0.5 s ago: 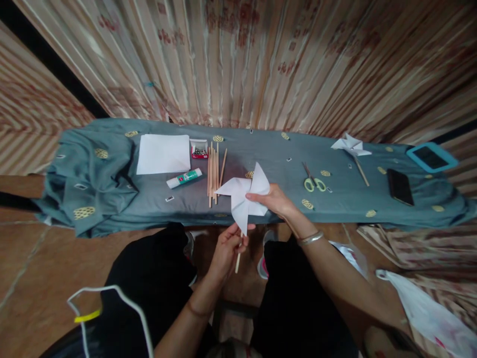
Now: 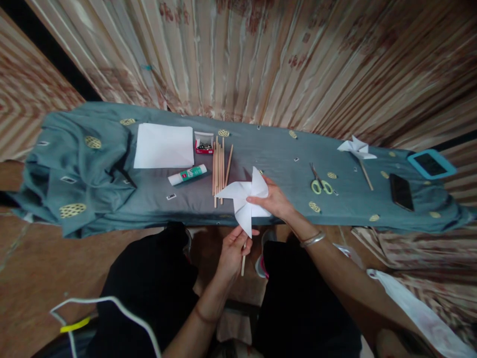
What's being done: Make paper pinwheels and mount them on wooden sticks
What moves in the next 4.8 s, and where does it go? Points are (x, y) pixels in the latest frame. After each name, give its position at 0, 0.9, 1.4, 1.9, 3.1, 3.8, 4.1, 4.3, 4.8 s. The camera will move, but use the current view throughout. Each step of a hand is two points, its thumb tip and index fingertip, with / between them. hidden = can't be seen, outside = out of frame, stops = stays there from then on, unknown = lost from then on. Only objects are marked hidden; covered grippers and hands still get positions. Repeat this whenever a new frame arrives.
right hand: (247, 200)/(248, 188) (248, 201)/(257, 169) stops

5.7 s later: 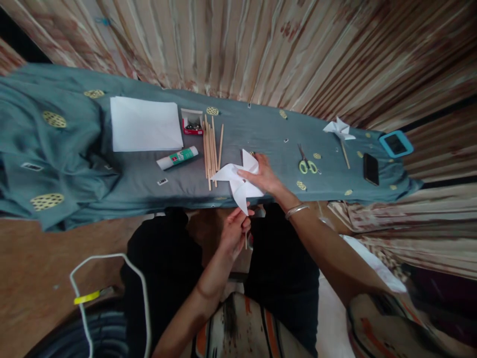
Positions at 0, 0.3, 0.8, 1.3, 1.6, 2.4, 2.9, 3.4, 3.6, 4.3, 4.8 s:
large white paper pinwheel on a wooden stick: (241, 181) (246, 171) (264, 103) (250, 96) (248, 100) (286, 148) (284, 140) (276, 134) (273, 132) (271, 116) (274, 128)
left hand: (252, 210)/(250, 206) (254, 204)/(250, 198) (271, 156)/(260, 147) (269, 152)/(263, 147) (278, 162)/(269, 157) (275, 192)/(275, 196) (276, 185)/(275, 183) (269, 179)/(268, 178) (265, 178)/(267, 179) (267, 176)/(265, 170) (262, 180)/(261, 177)
right hand: (237, 174)/(252, 153) (268, 152)/(269, 144) (273, 164)/(259, 166) (251, 178)/(248, 190) (260, 175)/(255, 190) (307, 157)/(304, 139) (302, 157)/(304, 139) (289, 165)/(277, 160) (283, 169)/(270, 165) (256, 186)/(255, 194) (313, 161)/(317, 142)

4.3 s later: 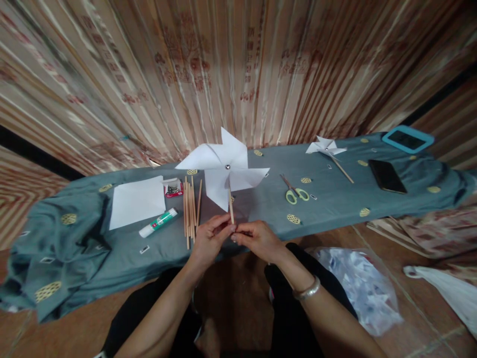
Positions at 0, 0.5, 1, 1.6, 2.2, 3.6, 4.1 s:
large white paper pinwheel on a wooden stick: (227, 169) (235, 177) (235, 176) (257, 194) (239, 180) (236, 180) (252, 192)
left hand: (236, 226)/(236, 219) (234, 231)/(236, 226) (233, 229)/(237, 222) (235, 236)/(241, 231) (229, 229)/(233, 226) (228, 230)/(232, 226) (236, 241)/(240, 240)
right hand: (230, 237)/(233, 246) (277, 201)/(275, 181) (253, 220)/(239, 207) (289, 203)/(281, 170) (267, 214)/(252, 209) (275, 211)/(262, 202) (276, 206)/(265, 183)

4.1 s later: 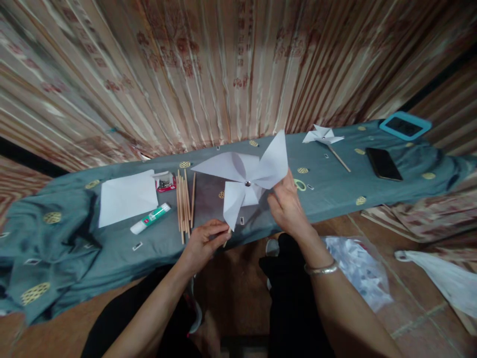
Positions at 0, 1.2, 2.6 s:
large white paper pinwheel on a wooden stick: (247, 184) (247, 185) (213, 155)
left hand: (231, 234)/(235, 233) (229, 232)/(234, 228) (230, 214)/(230, 207)
right hand: (272, 197)/(260, 174) (286, 195)/(270, 170) (227, 229)/(228, 233)

